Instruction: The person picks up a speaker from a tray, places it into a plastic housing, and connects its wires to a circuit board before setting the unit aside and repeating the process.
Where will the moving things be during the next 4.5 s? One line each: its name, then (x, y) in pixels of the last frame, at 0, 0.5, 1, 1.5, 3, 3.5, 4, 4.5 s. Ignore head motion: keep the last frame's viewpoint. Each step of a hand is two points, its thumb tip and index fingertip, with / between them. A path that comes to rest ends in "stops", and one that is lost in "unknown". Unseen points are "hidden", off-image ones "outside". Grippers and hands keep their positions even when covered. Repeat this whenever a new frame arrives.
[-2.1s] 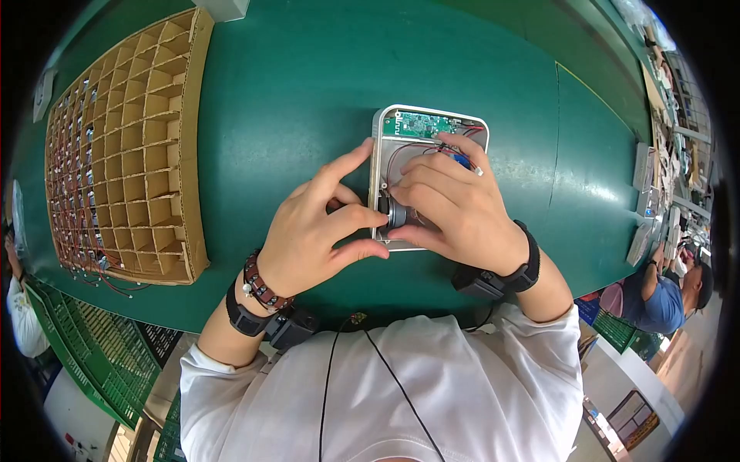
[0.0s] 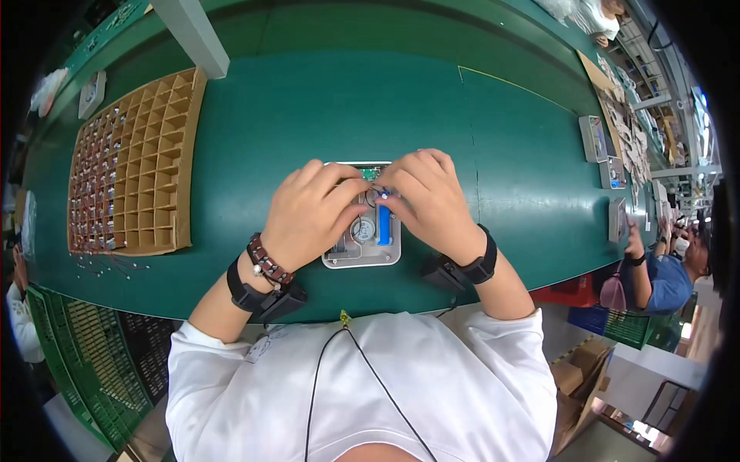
white plastic housing with circuit board: (361, 215) (363, 217) (362, 218) (364, 217) (377, 223) (377, 223) stops
left hand: (360, 198)/(355, 187) (366, 203)/(364, 196) (365, 202)/(361, 200) (360, 200)/(357, 194) (346, 183)/(345, 171) (347, 183)/(344, 172) (348, 185)/(346, 176) (347, 186)/(346, 178)
right hand: (384, 200)/(386, 188) (382, 192)/(385, 181) (389, 187)/(377, 188) (382, 182)/(370, 179) (388, 191)/(385, 184) (388, 194)/(387, 189) (390, 193)/(389, 188) (387, 202)/(386, 190)

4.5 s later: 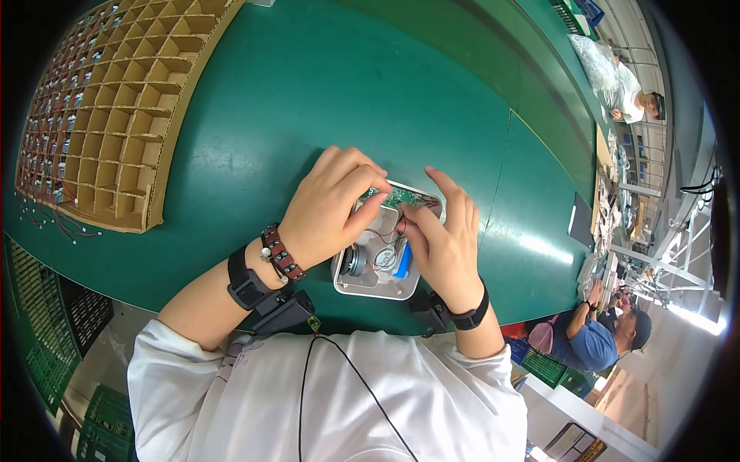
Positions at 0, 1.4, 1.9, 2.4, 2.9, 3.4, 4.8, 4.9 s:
white plastic housing with circuit board: (384, 239) (584, 233) stops
white plastic housing with circuit board: hidden hidden outside (293, 238) (308, 213) (353, 185) (377, 165) (377, 165)
round black speaker with wires: hidden hidden hidden hidden (128, 17) (262, 60) (340, 221) (339, 222)
left hand: (375, 195)/(380, 189) (344, 142)/(355, 150) (321, 92)/(331, 104) (363, 120)/(352, 83) (374, 137)/(367, 114) (328, 100)/(336, 94) (338, 255)/(334, 185) (329, 233)/(325, 171)
right hand: (404, 222)/(411, 212) (388, 86)/(387, 41) (354, 14)/outside (249, 220)/(205, 189) (125, 23)/(129, 18) outside (333, 250)/(359, 214) (335, 246)/(362, 212)

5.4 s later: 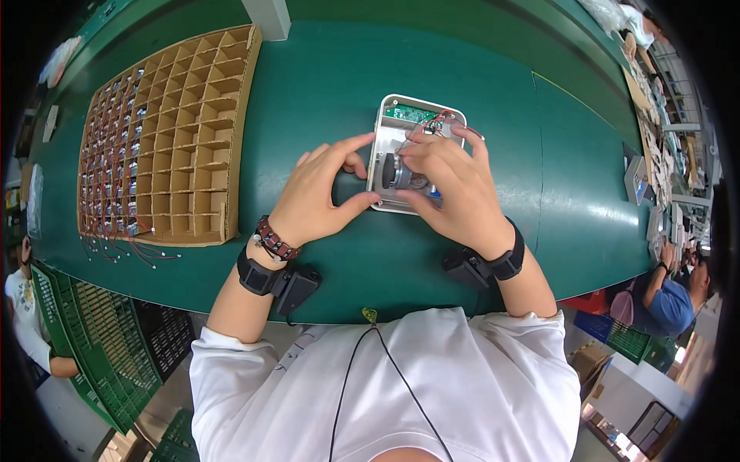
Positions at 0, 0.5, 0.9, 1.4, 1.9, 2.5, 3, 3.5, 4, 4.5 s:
white plastic housing with circuit board: (416, 155) (417, 156) (421, 166) (433, 179) stops
round black speaker with wires: (398, 172) (423, 168) (456, 172) (425, 192) (443, 203) (437, 194) (408, 208) stops
left hand: (371, 197)/(374, 141) (376, 172)/(372, 134) (371, 174)/(367, 154) (365, 171)/(355, 145) (395, 197)/(380, 199) (199, 122)/(209, 130) (386, 226)/(393, 142) (389, 241)/(397, 147) (391, 242)/(397, 151) (388, 238)/(387, 189)
right hand: (410, 191)/(412, 164) (419, 193)/(449, 167) (443, 198)/(483, 175) (431, 212)/(450, 186) (436, 223)/(466, 201) (435, 216)/(462, 194) (418, 224)/(424, 202) (414, 224)/(417, 197) stops

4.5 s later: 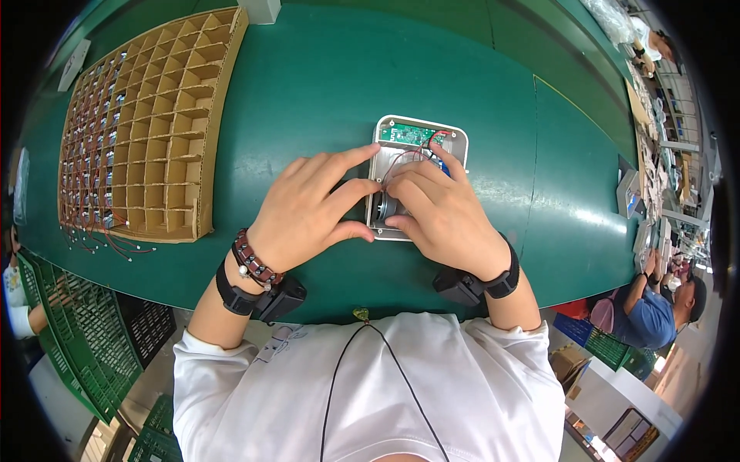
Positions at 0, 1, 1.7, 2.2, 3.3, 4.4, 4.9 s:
white plastic housing with circuit board: (419, 178) (416, 176) (411, 167) (415, 180) (463, 224) (436, 191) (413, 180)
left hand: (366, 239)/(367, 188) (365, 241)/(371, 211) (366, 243)/(374, 214) (355, 226)/(358, 206) (408, 156)/(398, 154) (401, 126)/(401, 121) (402, 131)/(402, 126)
right hand: (394, 221)/(396, 197) (388, 230)/(391, 196) (388, 229)/(392, 201) (396, 202)/(399, 180) (443, 150)/(453, 131) (447, 163)/(451, 162) (434, 157)/(435, 149)

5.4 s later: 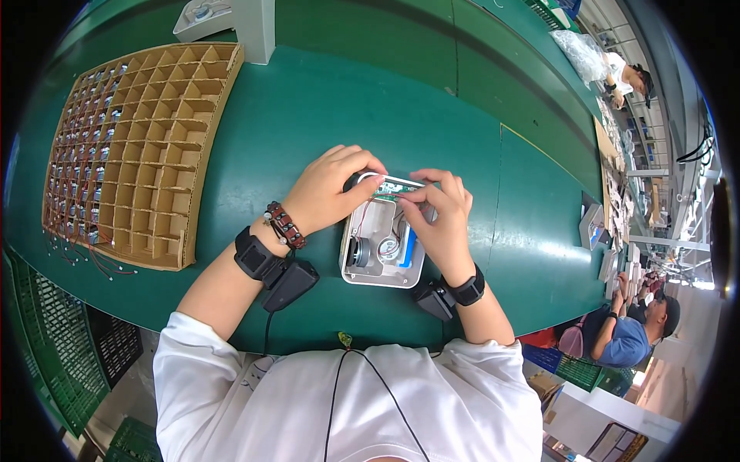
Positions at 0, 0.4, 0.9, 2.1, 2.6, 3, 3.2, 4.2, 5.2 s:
white plastic housing with circuit board: (385, 230) (384, 228) (384, 229) (380, 226) (585, 198) stops
white plastic housing with circuit board: (206, 17) (206, 17) (206, 17) (206, 17) (206, 17) (375, 20) (356, 51) (408, 146) (387, 228)
left hand: (374, 181)/(377, 174) (372, 179)/(375, 175) (377, 179)/(372, 176) (367, 157)/(373, 165) (341, 135)/(351, 151) (323, 105)/(336, 114) (310, 102)/(313, 100) (399, 158)/(400, 127) (380, 169)/(387, 149)
right hand: (403, 206)/(407, 203) (404, 201)/(409, 199) (403, 209)/(404, 203) (355, 272)/(355, 245) (388, 121)/(389, 90) (356, 48)/(354, 43) (355, 99)/(352, 94) (124, 124)/(122, 116) (177, 15)/outside

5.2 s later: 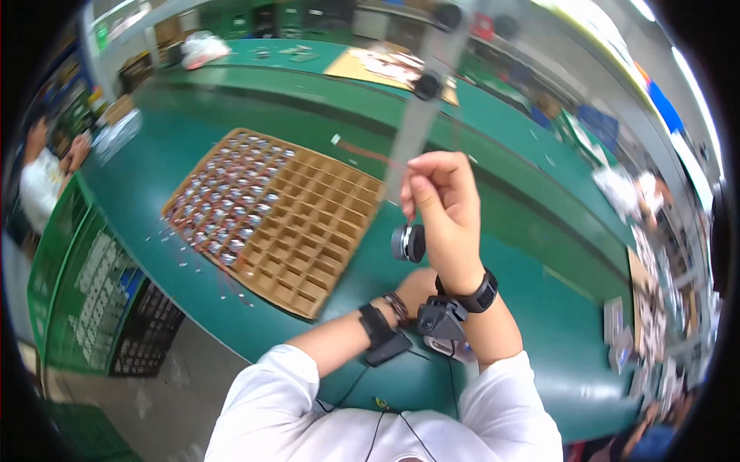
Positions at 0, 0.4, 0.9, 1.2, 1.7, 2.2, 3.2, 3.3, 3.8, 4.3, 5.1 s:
white plastic housing with circuit board: (449, 341) (463, 320) (463, 320) (463, 320) (463, 320) (463, 320) (459, 321) stops
round black speaker with wires: (408, 243) (494, 312) (487, 320) (470, 328) (465, 333) (451, 348) (437, 332) stops
left hand: (452, 294)/(459, 279) (475, 317)/(485, 279) (483, 333)/(490, 303) (458, 332)/(465, 300) (463, 332)/(470, 314) (462, 322)/(466, 322) (418, 346)/(444, 295) (418, 348)/(445, 298) (420, 348)/(446, 301) (420, 346)/(440, 307) (415, 354)/(428, 337)
right hand: (408, 174)/(409, 161) (515, 270)/(519, 261) (508, 315)/(526, 295) (493, 338)/(481, 318) (469, 343)/(471, 331) (448, 360)/(460, 342) (437, 347)/(450, 329) (436, 349)/(447, 331) (438, 342)/(447, 329) (435, 340)/(444, 329) (431, 351)/(443, 333)

